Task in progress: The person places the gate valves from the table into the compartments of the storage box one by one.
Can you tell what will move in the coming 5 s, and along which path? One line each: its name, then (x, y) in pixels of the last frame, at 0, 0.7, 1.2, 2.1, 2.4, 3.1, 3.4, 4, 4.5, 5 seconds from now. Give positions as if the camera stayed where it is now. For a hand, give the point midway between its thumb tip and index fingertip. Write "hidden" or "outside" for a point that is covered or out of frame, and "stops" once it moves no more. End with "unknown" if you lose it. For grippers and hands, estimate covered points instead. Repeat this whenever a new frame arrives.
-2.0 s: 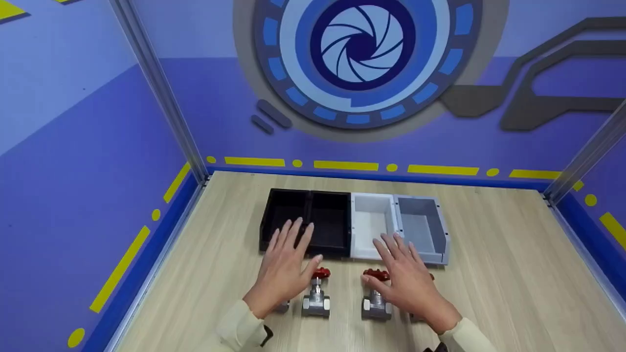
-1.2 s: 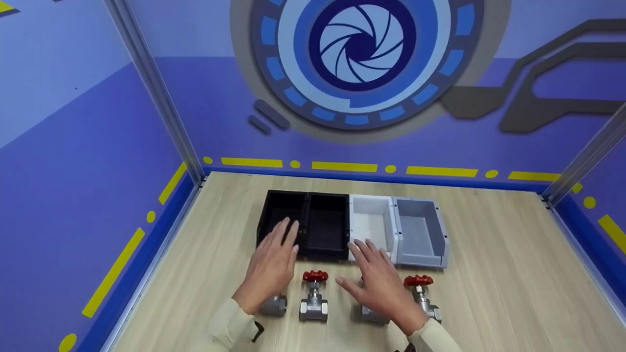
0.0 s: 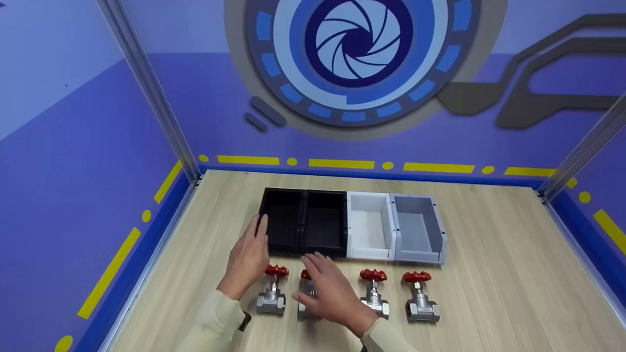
right hand: (301, 278) (286, 289) (280, 292) (279, 291) (279, 292) (285, 284) (285, 284) (279, 293) (282, 289) (280, 285)

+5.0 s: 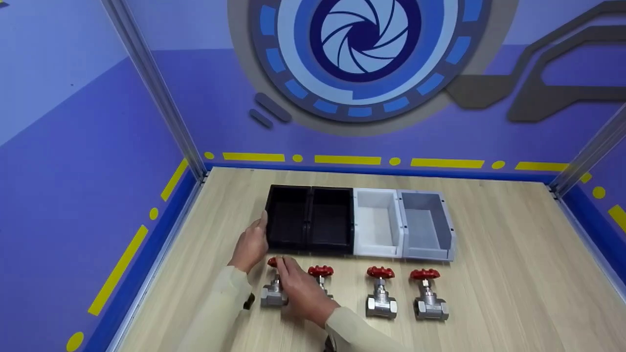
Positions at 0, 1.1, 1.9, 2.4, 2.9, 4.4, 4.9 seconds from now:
metal gate valve with red handwheel: (276, 285) (278, 269) (281, 262) (280, 257) (281, 247) (285, 237) (284, 234)
right hand: (287, 282) (288, 269) (290, 263) (289, 257) (290, 249) (294, 239) (293, 236)

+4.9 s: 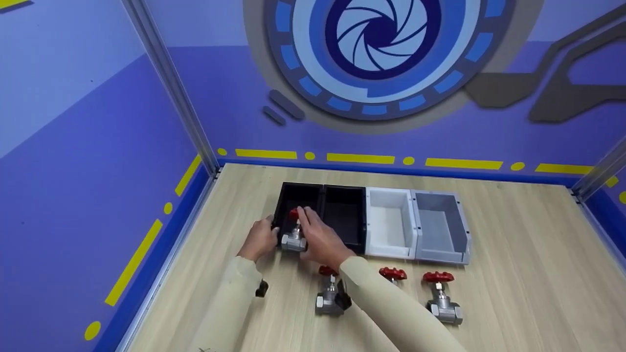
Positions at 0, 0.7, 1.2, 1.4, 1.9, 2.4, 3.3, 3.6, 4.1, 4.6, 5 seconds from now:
metal gate valve with red handwheel: (295, 232) (297, 226) (297, 224) (297, 224) (297, 221) (296, 218) (295, 217) stops
right hand: (304, 234) (306, 227) (305, 226) (305, 225) (305, 222) (305, 219) (302, 217) stops

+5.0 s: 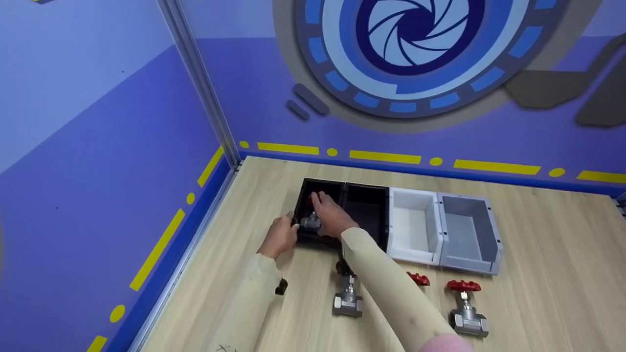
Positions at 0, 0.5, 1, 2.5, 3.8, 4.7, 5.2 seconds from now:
left hand: (300, 222) (299, 220) (300, 221) (301, 225) (300, 224) (301, 208) (334, 214)
right hand: (320, 216) (320, 216) (319, 213) (315, 214) (320, 231) (337, 251) unknown

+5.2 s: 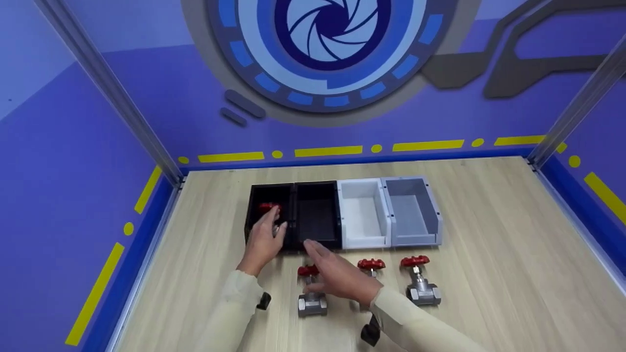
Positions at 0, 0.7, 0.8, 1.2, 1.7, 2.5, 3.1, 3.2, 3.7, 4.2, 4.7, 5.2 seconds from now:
metal gate valve with red handwheel: (312, 294) (312, 294) (312, 294) (312, 294) (312, 294) (311, 292) (311, 289) (311, 288) (313, 283) (315, 276) (317, 268) (318, 263)

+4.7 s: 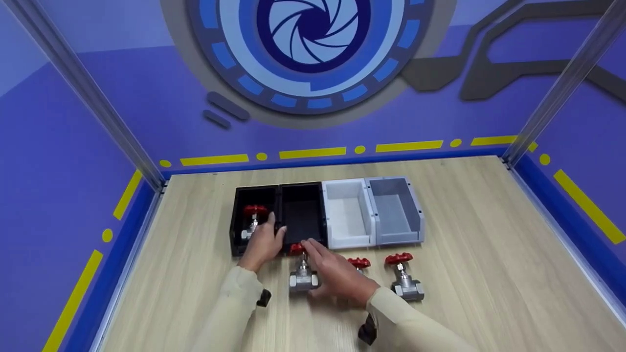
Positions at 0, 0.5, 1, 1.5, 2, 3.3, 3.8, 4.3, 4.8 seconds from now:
metal gate valve with red handwheel: (303, 269) (304, 263) (304, 258) (303, 253) (302, 251) (299, 242) (300, 240) stops
right hand: (310, 271) (311, 265) (310, 258) (309, 254) (309, 251) (306, 243) (308, 240) stops

